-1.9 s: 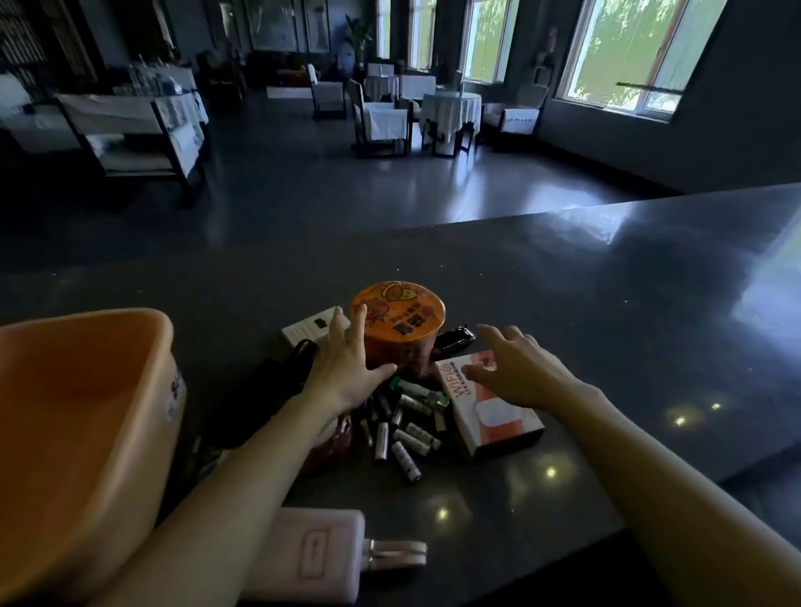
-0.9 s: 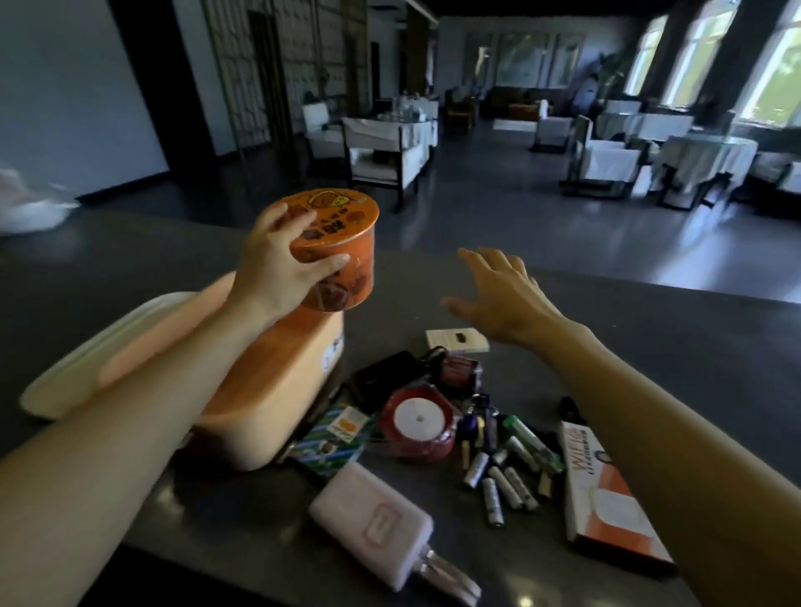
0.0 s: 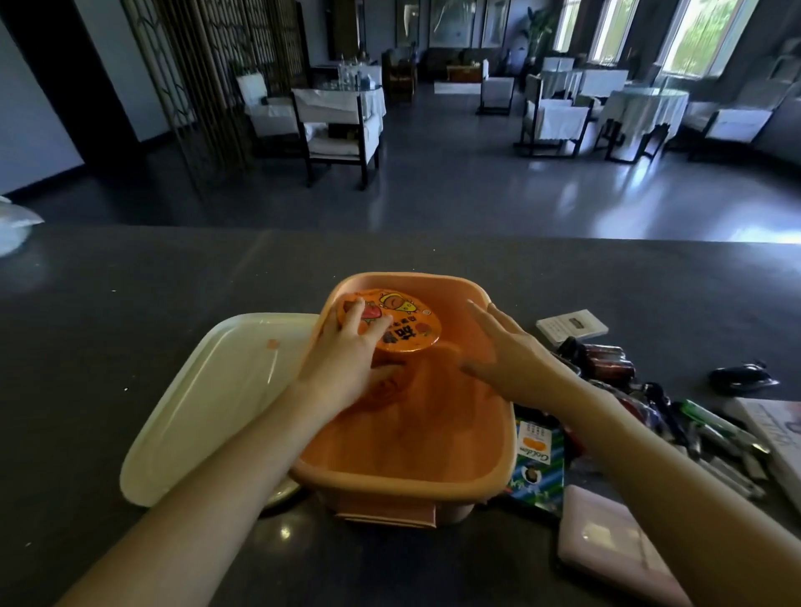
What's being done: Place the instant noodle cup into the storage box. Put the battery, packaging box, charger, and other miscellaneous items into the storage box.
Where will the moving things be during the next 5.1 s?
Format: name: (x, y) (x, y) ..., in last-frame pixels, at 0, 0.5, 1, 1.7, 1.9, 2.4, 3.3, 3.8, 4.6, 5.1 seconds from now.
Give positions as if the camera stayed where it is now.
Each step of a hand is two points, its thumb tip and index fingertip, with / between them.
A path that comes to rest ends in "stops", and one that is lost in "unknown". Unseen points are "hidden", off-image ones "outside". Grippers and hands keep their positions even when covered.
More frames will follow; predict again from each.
white and orange WiFi box: (776, 438) (776, 438) (776, 438) (776, 438) (782, 461) (793, 440) (632, 349) (409, 363) (401, 448) (400, 445)
green lighter: (723, 427) (723, 427) (723, 427) (723, 427) (723, 427) (715, 425) (475, 290) (319, 279) (381, 301) (381, 319)
left hand: (400, 361)/(388, 306) (388, 354)/(353, 292) (400, 351)/(357, 275) (762, 442)/(708, 359) (754, 461)/(701, 374) (721, 428)/(700, 400) (482, 303)/(463, 283) (311, 285)/(305, 271) (370, 304)/(368, 287) (369, 320)/(369, 304)
right hand: (454, 357)/(469, 291) (448, 366)/(473, 292) (456, 356)/(482, 289) (797, 415)/outside (776, 446)/(787, 396) (785, 429)/outside (618, 360)/(633, 246) (382, 374)/(409, 256) (366, 390)/(369, 412) (397, 351)/(401, 309)

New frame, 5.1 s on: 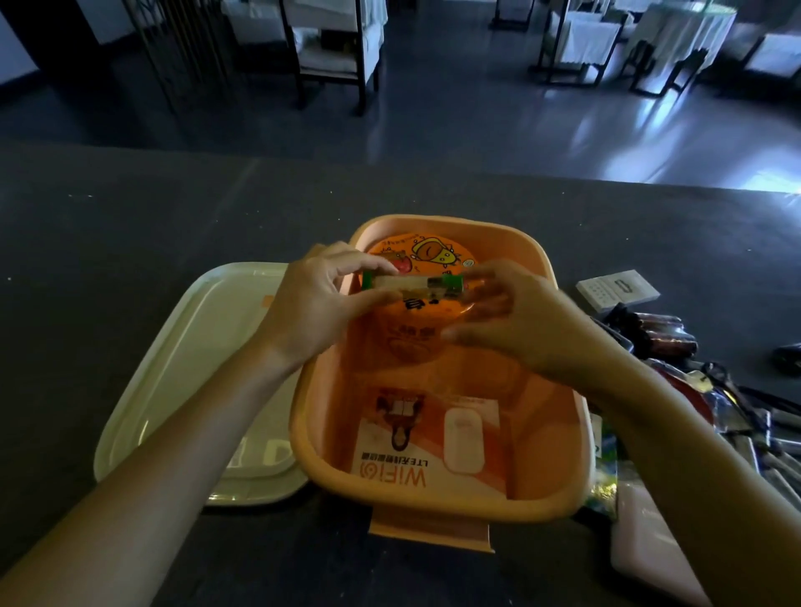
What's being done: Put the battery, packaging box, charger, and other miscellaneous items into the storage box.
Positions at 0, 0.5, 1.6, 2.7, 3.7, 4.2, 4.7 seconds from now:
green lighter: (413, 285) (439, 333) (402, 373) stops
pink power bank with strap: (651, 538) (651, 538) (651, 538) (681, 565) (729, 539) (753, 489) (476, 389)
red ribbon roll in plastic wrap: (686, 394) (686, 394) (686, 394) (686, 394) (688, 415) outside (619, 226)
left hand: (403, 290)/(401, 267) (402, 303)/(393, 256) (407, 324)/(390, 243) outside/(727, 512) outside/(784, 455) outside (532, 466)/(518, 337)
right hand: (438, 331)/(443, 275) (449, 340)/(447, 319) (489, 307)/(528, 248) (791, 403)/(752, 355) (666, 453)/(682, 333) outside (575, 280)/(662, 112)

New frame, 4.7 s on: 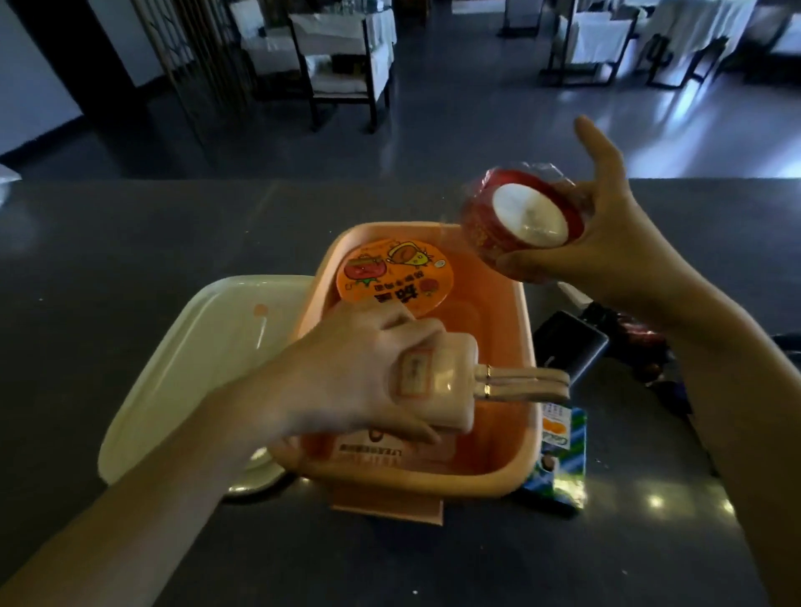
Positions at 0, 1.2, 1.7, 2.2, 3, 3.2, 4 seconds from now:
pink power bank with strap: (419, 378) (385, 431) (376, 431) stops
red ribbon roll in plastic wrap: (526, 219) (476, 272) (507, 276) (461, 299) (476, 312) stops
black power bank with strap: (567, 347) (567, 347) (567, 347) (567, 347) (567, 347) (567, 347) (585, 332)
left hand: (453, 444)/(458, 328) (411, 436)/(417, 392) (383, 303)/(374, 246) (366, 290)/(357, 236) (474, 307)/(458, 243) (682, 337)/(633, 254) (596, 369)/(561, 290)
right hand: (499, 272)/(574, 111) (451, 318)/(504, 184) (487, 324)/(493, 194) (450, 310)/(457, 199) (615, 255)/(610, 243) (704, 267)/(702, 253) (720, 286)/(704, 270)

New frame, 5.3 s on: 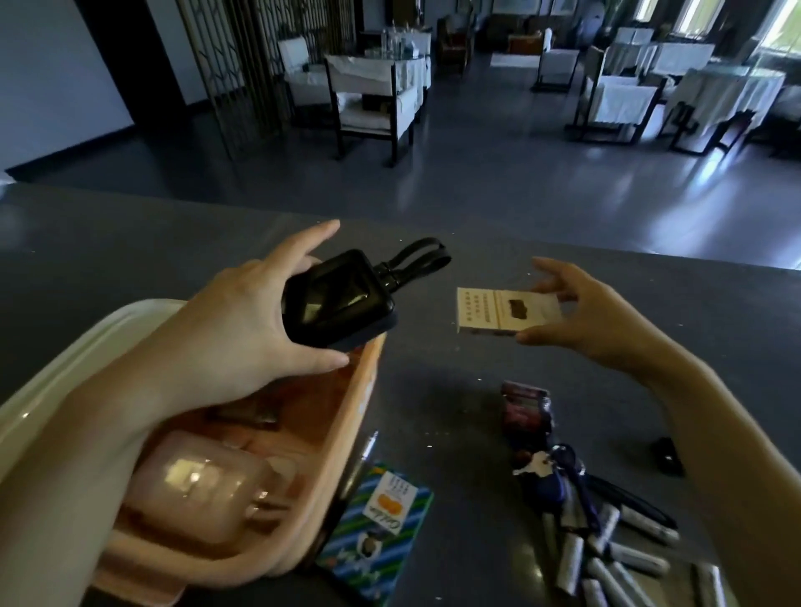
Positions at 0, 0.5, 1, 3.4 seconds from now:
black power bank with strap: (338, 300) (150, 342) (199, 475) (212, 438)
white cigarette pack: (507, 312) (300, 348) (320, 322) (155, 475)
left hand: (352, 373)/(347, 210) (134, 411)/(169, 273) (176, 522)/(246, 398) (51, 378)/(175, 294)
right hand: (516, 341)/(527, 256) (295, 387)/(351, 279) (306, 367)/(390, 263) (225, 371)/(240, 338)

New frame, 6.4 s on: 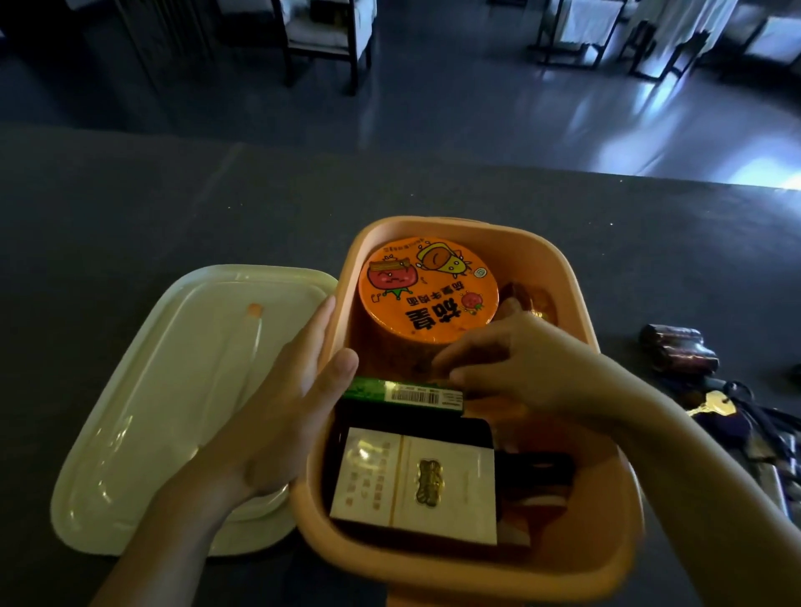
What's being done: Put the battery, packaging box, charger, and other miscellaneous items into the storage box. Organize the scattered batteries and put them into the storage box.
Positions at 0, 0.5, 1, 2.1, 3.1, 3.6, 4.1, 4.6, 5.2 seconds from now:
green and blue striped box: (403, 395) (404, 379) (422, 410) stops
bunch of white AA batteries: hidden hidden hidden outside (783, 511) (785, 514) (781, 511) (783, 511) (789, 509)
white AA battery: hidden hidden hidden outside (784, 510) (794, 511) (791, 508) stops
right hand: (445, 375)/(424, 363) (444, 380)/(418, 352) (515, 357)/(488, 314) outside outside/(788, 451) outside/(791, 472) outside/(792, 464) outside/(796, 473) outside/(800, 466)

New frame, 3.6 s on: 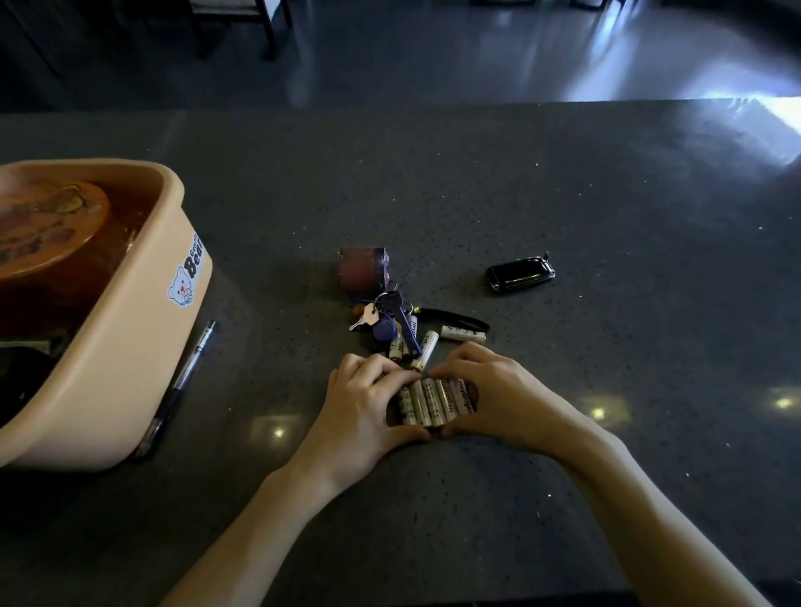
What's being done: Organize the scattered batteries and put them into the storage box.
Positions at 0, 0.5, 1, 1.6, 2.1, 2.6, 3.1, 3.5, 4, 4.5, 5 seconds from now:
bunch of white AA batteries: (413, 404) (412, 403) (413, 402) (406, 399) (389, 370) outside outside (8, 282) (32, 332) hidden hidden
bunch of white AA batteries: (457, 397) (456, 397) (456, 396) (462, 394) (443, 354) (128, 274) (119, 297) (128, 342) (128, 342) hidden hidden
white AA battery: (432, 402) (432, 400) (433, 400) (417, 398) (394, 410) (394, 410) (394, 410) (394, 410) (394, 410) (394, 410) (404, 413)
left hand: (435, 429)/(422, 368) (435, 427)/(425, 359) (439, 426)/(425, 361) (434, 424)/(422, 352) (415, 401)/(400, 328) (10, 362)/outside outside outside/(35, 239) (55, 311)/(92, 245) (259, 330)/(274, 256) (417, 442)/(420, 375)
right hand: (438, 430)/(418, 366) (448, 434)/(423, 358) (444, 432)/(422, 366) (451, 434)/(431, 359) (433, 387)/(421, 320) (101, 322)/(66, 238) (73, 316)/(72, 260) (72, 301)/(71, 252) (104, 275)/(114, 215) (360, 307)/(366, 263) (415, 361)/(414, 315)

